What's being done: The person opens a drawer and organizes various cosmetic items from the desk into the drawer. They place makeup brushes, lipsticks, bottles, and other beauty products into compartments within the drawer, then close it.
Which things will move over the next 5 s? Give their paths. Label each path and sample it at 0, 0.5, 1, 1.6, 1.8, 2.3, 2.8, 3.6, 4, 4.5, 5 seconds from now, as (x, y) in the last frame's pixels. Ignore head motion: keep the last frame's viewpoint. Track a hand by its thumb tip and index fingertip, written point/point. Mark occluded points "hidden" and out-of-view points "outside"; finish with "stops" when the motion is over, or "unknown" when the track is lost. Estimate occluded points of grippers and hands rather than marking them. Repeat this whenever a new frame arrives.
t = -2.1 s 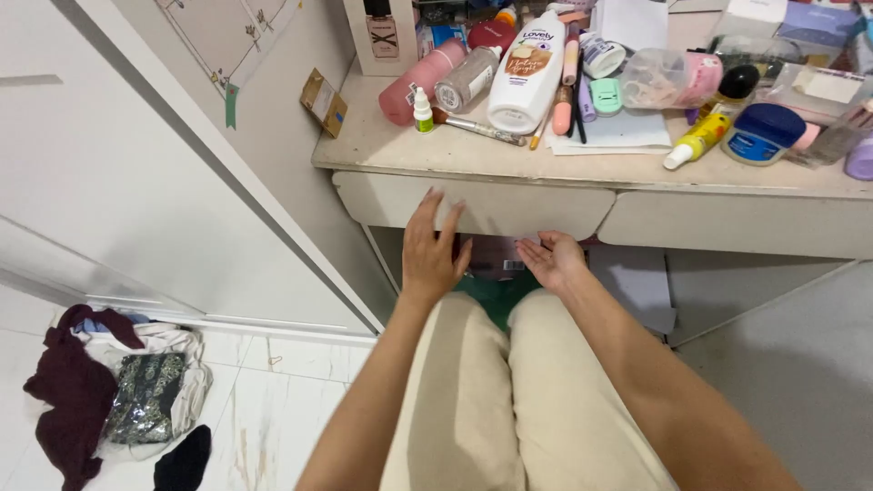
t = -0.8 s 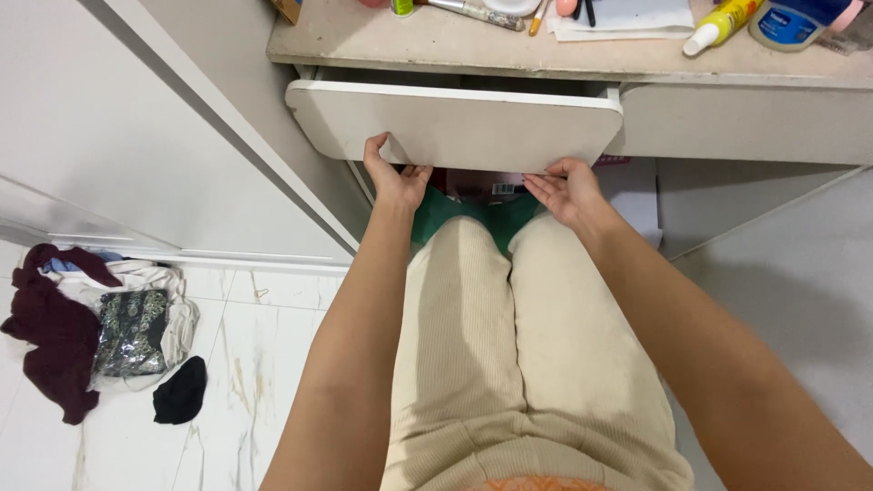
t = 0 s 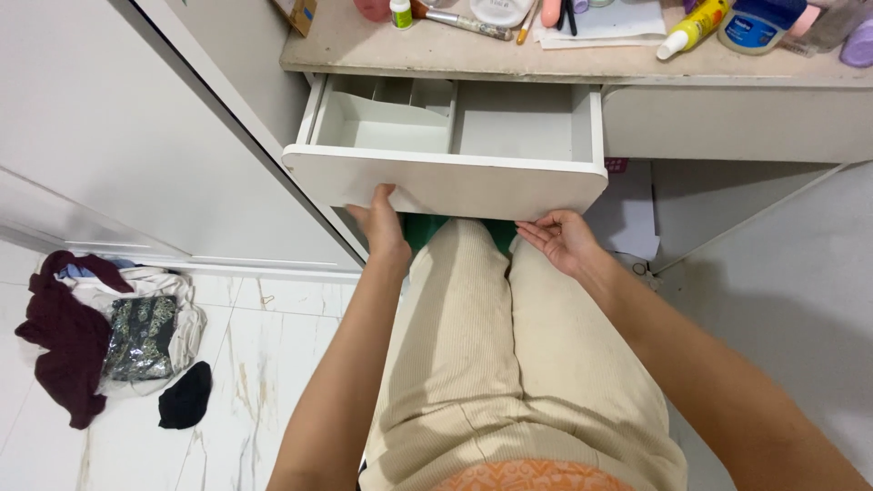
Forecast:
white desk drawer: (450, 147) (451, 140) (448, 148) (446, 152) (447, 154) (446, 154) (444, 150) (454, 169) (453, 172) (456, 170) (460, 162)
left hand: (393, 168)/(342, 197) (470, 189)/(473, 151) (465, 203)/(461, 185) (461, 208)/(460, 190) (463, 217)/(462, 200) (457, 229)/(458, 211) (428, 223)/(423, 214) (390, 246)/(384, 234) (394, 254)/(390, 240) (396, 249)/(395, 243) (400, 231)/(392, 216)
right hand: (540, 223)/(539, 220) (539, 223)/(537, 218) (547, 242)/(564, 235) (507, 221)/(512, 174) (511, 223)/(516, 208) (510, 235)/(518, 220) (518, 234)/(521, 221) (517, 265)/(524, 253) (513, 269)/(515, 259) unknown

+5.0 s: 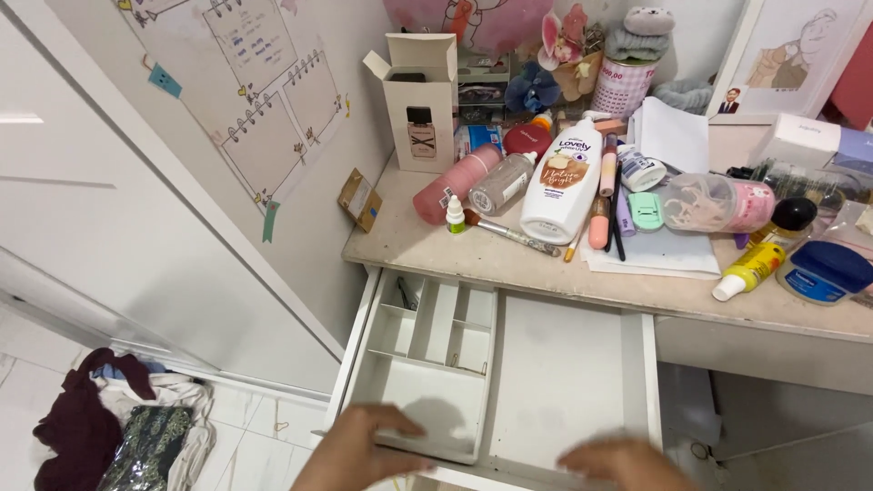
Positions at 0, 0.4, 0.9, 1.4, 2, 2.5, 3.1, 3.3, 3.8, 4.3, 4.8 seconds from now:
makeup brush with brown bristles and clear handle: (513, 236) (513, 236) (512, 233) (513, 245) (522, 236) (534, 246) (530, 253) (529, 248) (524, 245) stops
thin white brush with gold tip: (577, 237) (577, 237) (577, 237) (577, 237) (577, 237) (586, 226) (596, 211) (557, 220) (541, 259) (536, 256) (535, 254)
left hand: (431, 470)/(424, 440) (505, 257)/(511, 244) (500, 249)/(513, 224) (506, 251)/(512, 238) (534, 238)/(534, 226) (552, 245)/(545, 240) (543, 243)/(547, 243) (543, 240)/(546, 237) (536, 238)/(540, 235) (538, 243)/(536, 237) (537, 241)/(533, 239)
right hand: (586, 477)/(557, 470) (524, 254)/(518, 243) (526, 247)/(525, 232) (519, 250)/(524, 240) (540, 251)/(538, 247) (569, 254)/(586, 256) (597, 263)/(593, 270) (579, 284)/(573, 285) (568, 305)/(553, 312) (635, 230)/(635, 226) (625, 235)/(629, 232)

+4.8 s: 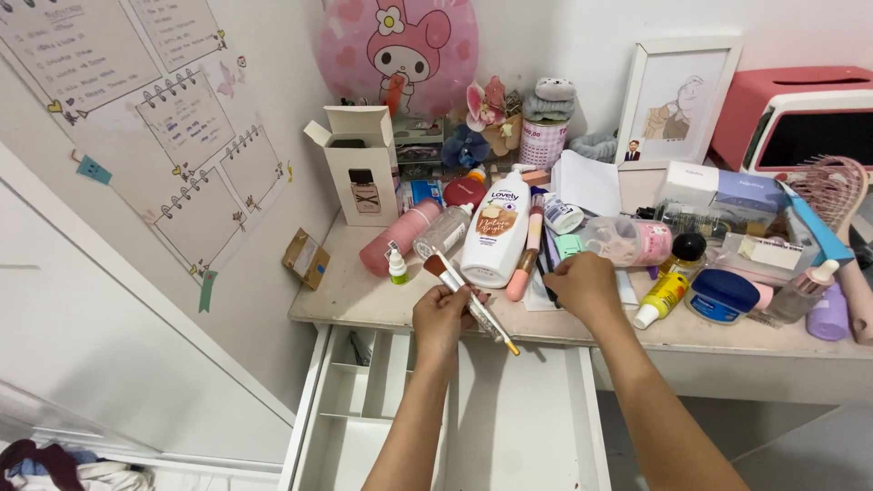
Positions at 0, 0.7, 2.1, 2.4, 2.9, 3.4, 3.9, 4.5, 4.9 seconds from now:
makeup brush with brown bristles and clear handle: (464, 293) (452, 293) (418, 337) (382, 368) (351, 453) outside stops
thin white brush with gold tip: (475, 300) (463, 296) (435, 338) (396, 364) (363, 440) outside outside stops
pair of thin black makeup brushes: (548, 266) (559, 270) (433, 318) (407, 355) (367, 430) (358, 485) (372, 489) outside outside
left hand: (473, 288)/(471, 286) (464, 281)/(460, 284) (451, 325)/(444, 313) (415, 351)/(408, 341) (366, 424)/(342, 401) outside/(372, 474) outside/(375, 475) (360, 484)/(372, 476) (363, 490)/(373, 480)
right hand: (553, 277)/(557, 273) (557, 294)/(566, 287) (460, 354)/(456, 347) (432, 388)/(427, 379) (398, 457)/(392, 449) outside/(398, 490) outside/(390, 481) (390, 487)/(395, 479) outside

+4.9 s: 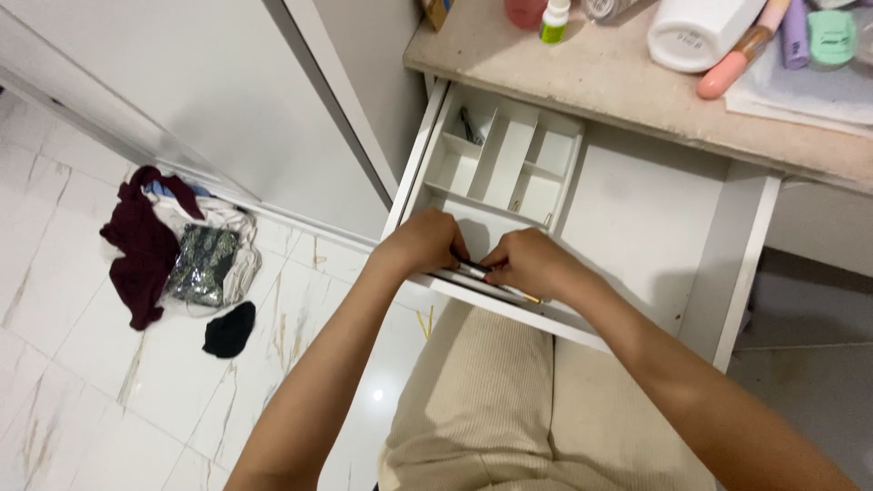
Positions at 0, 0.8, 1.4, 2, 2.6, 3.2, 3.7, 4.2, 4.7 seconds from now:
makeup brush with brown bristles and clear handle: (467, 277) (494, 265) stops
thin white brush with gold tip: (480, 276) (507, 263) stops
pair of thin black makeup brushes: (475, 267) (512, 250) stops
concealer tube with peach cap: (731, 65) (731, 65) (755, 50) (703, 90) (701, 91) (625, 126) (487, 158) (499, 147) (500, 170)
pink lip tint tube: (773, 14) (773, 14) outside outside (779, 50) (671, 138) (536, 175) (522, 156) (519, 160)
left hand: (456, 266)/(466, 260) (626, 128)/(631, 109) (736, 82)/(728, 66) (670, 84)/(675, 71) (687, 113)/(686, 79) (630, 117)/(625, 95) (494, 157)/(480, 126) (498, 164)/(503, 132) (493, 167)/(499, 140)
right hand: (485, 284)/(482, 275) (726, 109)/(721, 86) outside (794, 10)/outside (775, 68)/(796, 24) (676, 149)/(666, 116) (529, 191)/(552, 130) (513, 175)/(530, 111) (515, 185)/(523, 130)

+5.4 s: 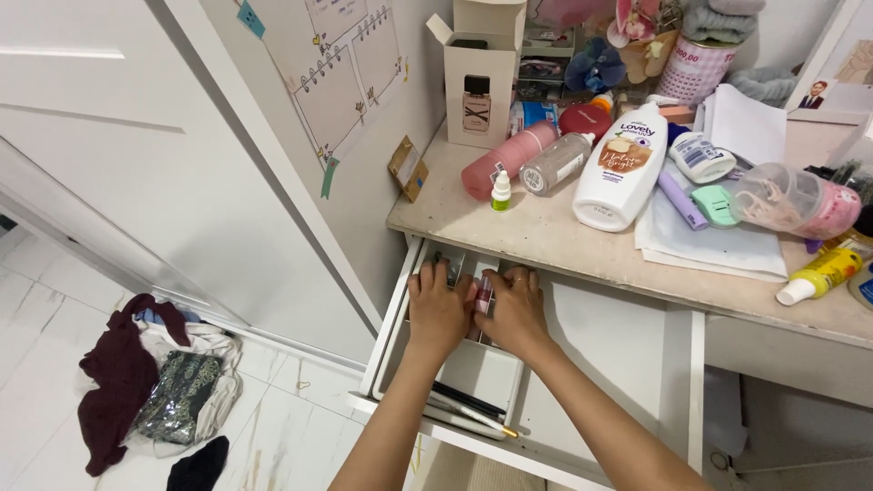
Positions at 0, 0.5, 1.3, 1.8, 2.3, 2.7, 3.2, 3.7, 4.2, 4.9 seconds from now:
lavender cosmetic tube: (682, 199) (682, 199) (689, 202) (530, 312) (476, 324) (472, 300) (469, 297) (471, 310) stops
small white dropper bottle with green label: (501, 191) (501, 191) (501, 191) (501, 191) (501, 191) (501, 191) (501, 191) (501, 191) (492, 195) (431, 284)
left hand: (473, 291)/(467, 283) (474, 286)/(473, 267) (555, 271)/(559, 248) (523, 285)/(520, 265) (504, 305)/(494, 279) (450, 285)/(448, 270) (435, 284)/(435, 272) (451, 262)/(455, 251) (443, 257)/(446, 245) (427, 274)/(419, 262)
right hand: (478, 318)/(487, 277) (504, 304)/(485, 287) (671, 240)/(688, 213) (530, 335)/(517, 314) (474, 334)/(478, 316) (472, 313)/(484, 266) (462, 315)/(480, 280) (504, 225)/(509, 218) (486, 209)/(508, 182) (431, 311)/(444, 269)

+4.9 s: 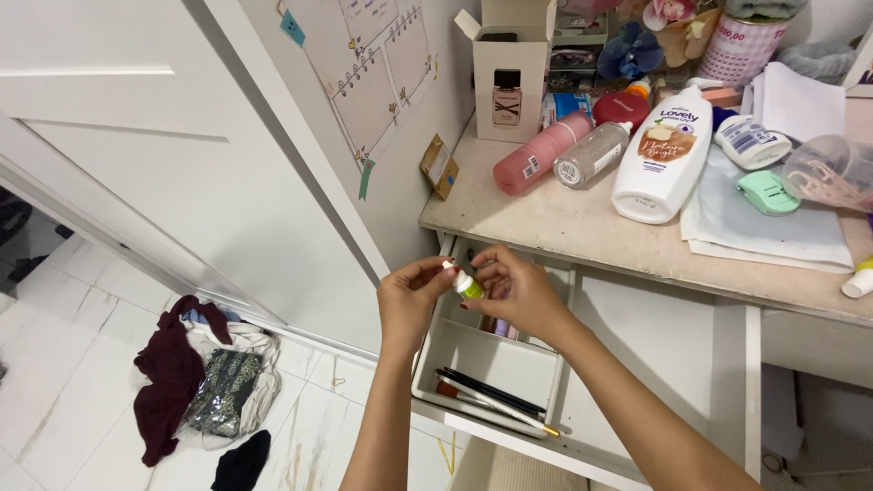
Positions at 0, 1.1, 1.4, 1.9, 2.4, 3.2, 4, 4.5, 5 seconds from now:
small white dropper bottle with green label: (464, 282) (463, 297) hidden hidden hidden (455, 314) stops
small mint green case: (768, 192) (768, 192) (768, 192) (768, 192) (768, 192) (755, 184) (583, 295) (531, 301) (522, 308)
left hand: (460, 273)/(452, 260) (466, 289)/(467, 280) (463, 297)/(467, 290) (459, 317)/(457, 311) (467, 319)/(465, 313) (659, 270)/(664, 265) (567, 289)/(563, 267) (520, 301)/(514, 274) (515, 307)/(525, 291)
right hand: (466, 309)/(477, 266) (491, 314)/(492, 290) (492, 317)/(488, 299) (494, 326)/(491, 303) (572, 307)/(569, 293) (749, 206)/(760, 195) (614, 297)/(583, 305) (531, 328)/(536, 314) (518, 331)/(517, 290)

